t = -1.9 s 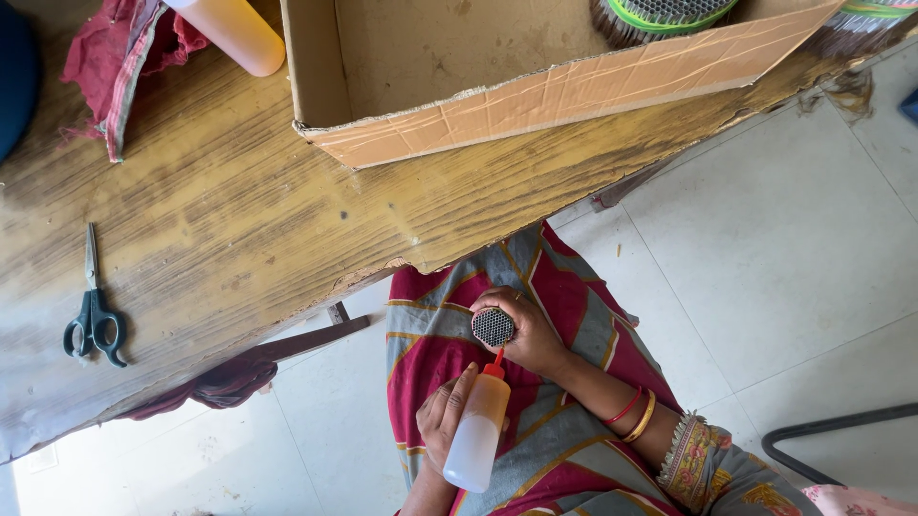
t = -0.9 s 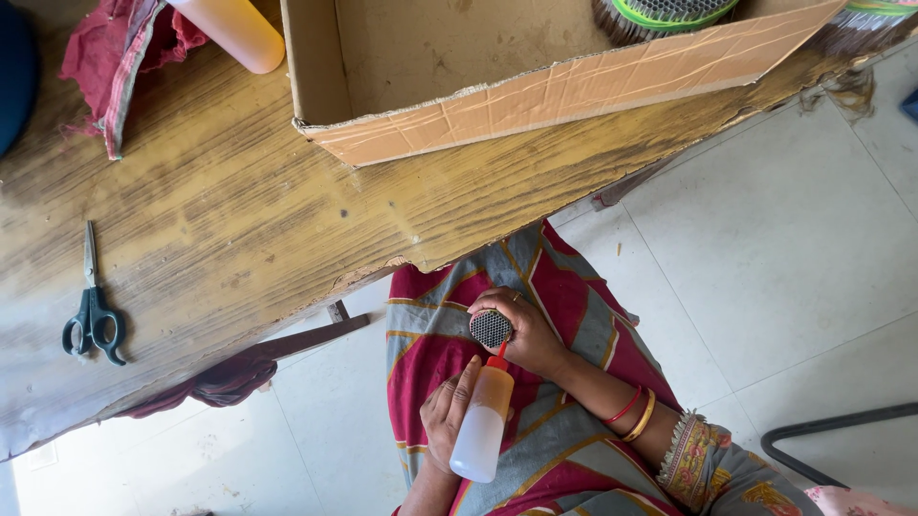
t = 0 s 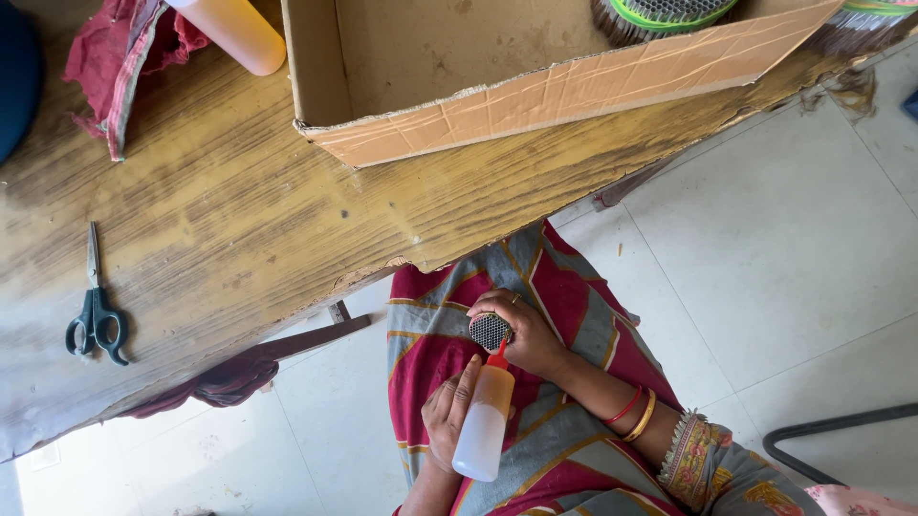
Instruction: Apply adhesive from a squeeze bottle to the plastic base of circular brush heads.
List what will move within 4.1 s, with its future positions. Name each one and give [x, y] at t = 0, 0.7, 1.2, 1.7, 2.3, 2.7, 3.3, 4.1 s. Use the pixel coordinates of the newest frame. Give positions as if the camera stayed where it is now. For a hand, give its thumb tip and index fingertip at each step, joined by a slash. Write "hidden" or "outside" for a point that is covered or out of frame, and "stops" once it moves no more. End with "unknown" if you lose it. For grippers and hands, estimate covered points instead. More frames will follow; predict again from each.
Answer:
translucent squeeze bottle with red nozzle: [485, 417] [465, 412] stops
left hand: [512, 398]/[475, 356] [495, 389]/[452, 356] stops

